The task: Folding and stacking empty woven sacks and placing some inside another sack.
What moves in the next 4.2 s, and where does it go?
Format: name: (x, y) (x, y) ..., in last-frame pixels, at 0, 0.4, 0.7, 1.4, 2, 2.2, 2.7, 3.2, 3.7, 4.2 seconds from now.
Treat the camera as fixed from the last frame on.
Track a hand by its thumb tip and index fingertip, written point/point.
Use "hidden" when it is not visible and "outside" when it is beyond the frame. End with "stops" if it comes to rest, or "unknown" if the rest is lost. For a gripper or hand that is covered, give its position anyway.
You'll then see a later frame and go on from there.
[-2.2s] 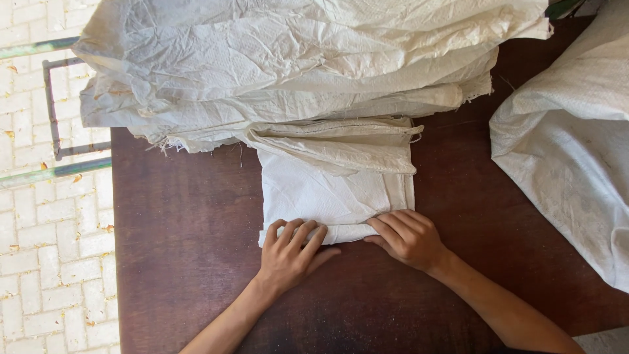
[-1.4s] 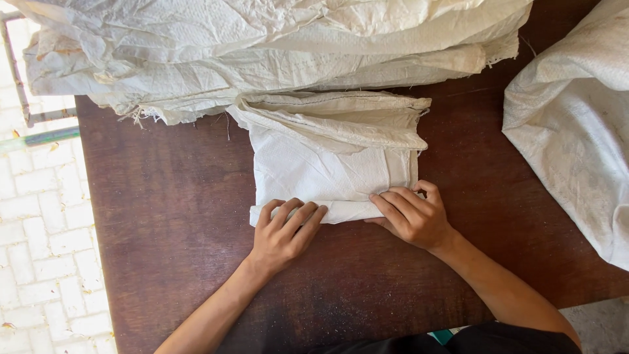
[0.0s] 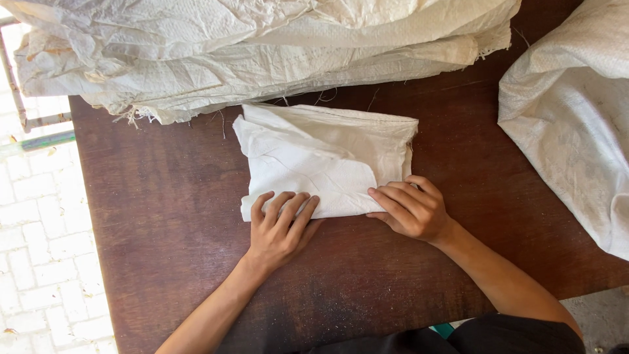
white woven sack: (329, 165) (330, 172) (330, 168) (330, 167) (328, 179) (328, 178) (340, 193) stops
left hand: (318, 218)/(312, 199) (312, 211)/(314, 195) (316, 212)/(316, 196) (313, 214)/(317, 199) (312, 216)/(312, 201) (316, 218)/(318, 203) (306, 213)/(319, 195) (309, 216)/(319, 195) stops
right hand: (369, 213)/(372, 193) (370, 217)/(376, 200) (371, 212)/(375, 193) (371, 206)/(368, 191) (373, 215)/(374, 199) (374, 210)/(373, 192) (388, 212)/(386, 188) (389, 211)/(388, 185) (387, 211)/(386, 183) (385, 210)/(382, 183)

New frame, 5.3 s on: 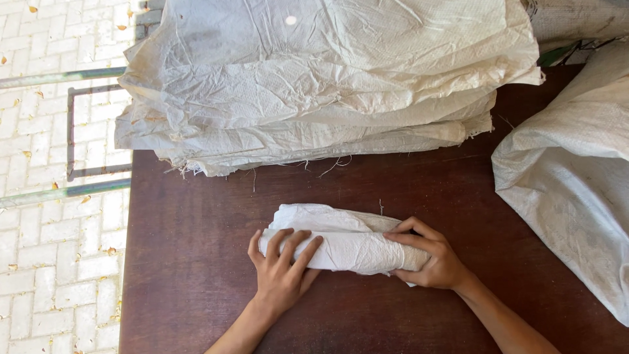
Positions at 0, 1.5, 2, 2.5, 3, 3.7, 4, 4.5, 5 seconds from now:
white woven sack: (344, 244) (371, 249) (357, 229) (352, 242) (360, 251) outside hidden hidden hidden
large open sack with rolled rim and rust stain: (573, 172) (573, 172) (573, 172) (573, 172) (573, 172) outside outside (596, 182) (596, 182)
left hand: (321, 264)/(318, 238) (313, 264)/(289, 225) (303, 245)/(287, 221) (303, 261)/(279, 230) (254, 260)/(281, 223) (524, 154)/(541, 119) (536, 175)/(571, 127) (405, 243)/(408, 232) (353, 246)/(355, 235)
right hand: (393, 277)/(384, 238) (452, 234)/(416, 225) (419, 250)/(418, 192) (419, 250)/(412, 224) (437, 258)/(432, 233) outside (576, 146)/(571, 139) (447, 253)/(447, 254) (369, 241)/(362, 230)

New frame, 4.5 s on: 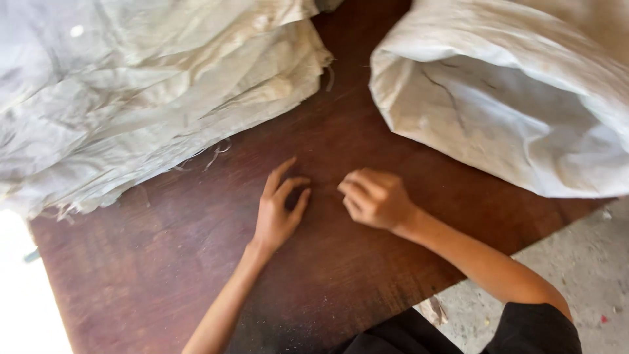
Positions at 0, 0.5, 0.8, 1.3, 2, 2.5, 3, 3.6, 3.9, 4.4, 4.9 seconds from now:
white woven sack: (128, 54) (128, 54) (128, 54) (128, 54) (110, 66) (186, 90) (217, 193) (242, 207) (237, 199) (247, 220) (263, 242)
left hand: (306, 192)/(305, 181) (259, 213)/(256, 203) (257, 214)/(252, 203) (255, 212)/(250, 202) (211, 92)/(136, 30) (135, 178)/(91, 172) (156, 311)/(121, 296) (147, 295)/(123, 264) (135, 301)/(104, 270) (170, 287)/(106, 263) (179, 306)/(174, 283)
right hand: (346, 188)/(345, 188) (277, 202)/(266, 194) (275, 199)/(264, 191) (274, 199)/(264, 191) (272, 199)/(264, 192) (277, 182)/(271, 176) (294, 171)/(285, 159) (327, 198)/(321, 187) (351, 191)/(355, 194) (324, 173)/(316, 145) (323, 196)/(315, 125)

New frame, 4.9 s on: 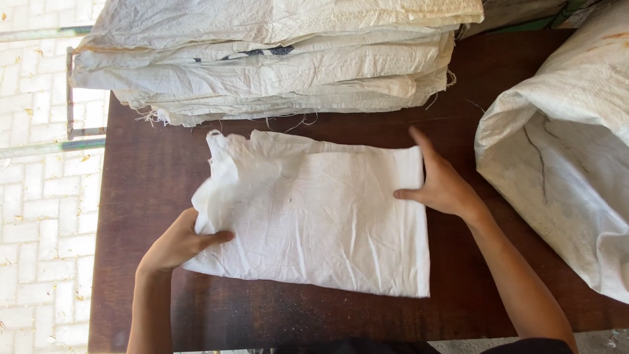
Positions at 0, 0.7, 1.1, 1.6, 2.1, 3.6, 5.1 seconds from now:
white woven sack: (314, 216) (327, 196) (324, 158) (327, 161) (329, 176) (332, 165) (332, 176)
left hand: (230, 238)/(229, 217) (228, 146)/(260, 102) (291, 193)/(284, 168) (254, 209)/(280, 191) (310, 293)/(303, 213) (314, 256)/(309, 228) (305, 245)/(302, 222)
right hand: (394, 196)/(413, 132) (374, 183)/(374, 165) (382, 166)/(397, 146) (397, 181)/(386, 182) (363, 258)/(350, 247) (348, 235)/(343, 220) (359, 245)/(352, 221)

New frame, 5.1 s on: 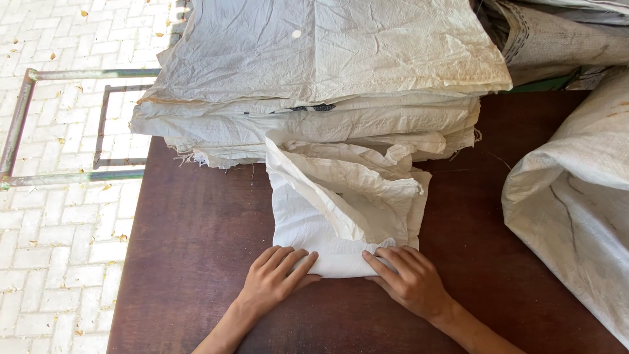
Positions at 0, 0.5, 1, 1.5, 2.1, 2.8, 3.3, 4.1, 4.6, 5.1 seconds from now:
white woven sack: (346, 211) (351, 224) (347, 213) (342, 218) (342, 224) (338, 224) (340, 205) (396, 232) (576, 314) outside
large open sack with rolled rim and rust stain: (577, 202) (577, 202) (577, 202) (577, 202) (577, 202) (577, 202) (577, 202) (577, 202) (577, 202) outside
left hand: (318, 278)/(316, 254) (312, 284)/(311, 258) (315, 277)/(309, 243) (312, 270)/(302, 246) (300, 264)/(304, 240) (309, 253)/(316, 226) (325, 229)/(322, 190) (333, 220)/(366, 192) (484, 268)/(532, 205) (618, 155)/outside
right hand: (372, 281)/(364, 256) (366, 287)/(370, 263) (370, 277)/(367, 247) (374, 282)/(374, 250) (375, 272)/(377, 250) (382, 258)/(374, 232) (356, 232)/(363, 195) (399, 272)/(397, 206) outside/(572, 306) outside

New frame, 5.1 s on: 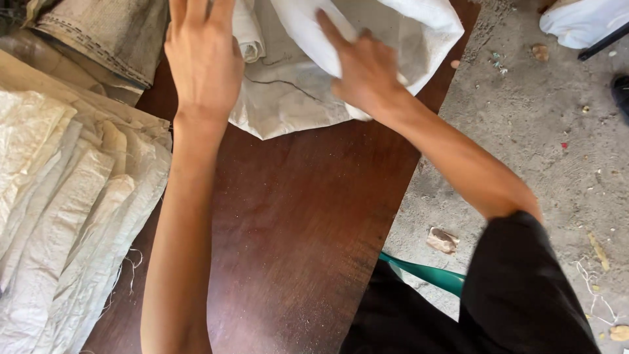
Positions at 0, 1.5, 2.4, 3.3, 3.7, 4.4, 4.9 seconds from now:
white woven sack: (322, 37) (276, 48) stops
white woven sack: (25, 152) (25, 152) (25, 152) (97, 173) (149, 221) (210, 244) (200, 241)
large open sack with rolled rim and rust stain: (339, 54) (195, 123) stops
left hand: (219, 38)/outside (206, 285)/(187, 271) (114, 298)/(86, 295) outside outside outside outside
right hand: (350, 81)/(321, 12) (240, 251)/(221, 237) (204, 272)/(178, 256) (214, 241)/(194, 230) (173, 159)/(159, 146) (249, 219)/(236, 216) (230, 195)/(216, 149)

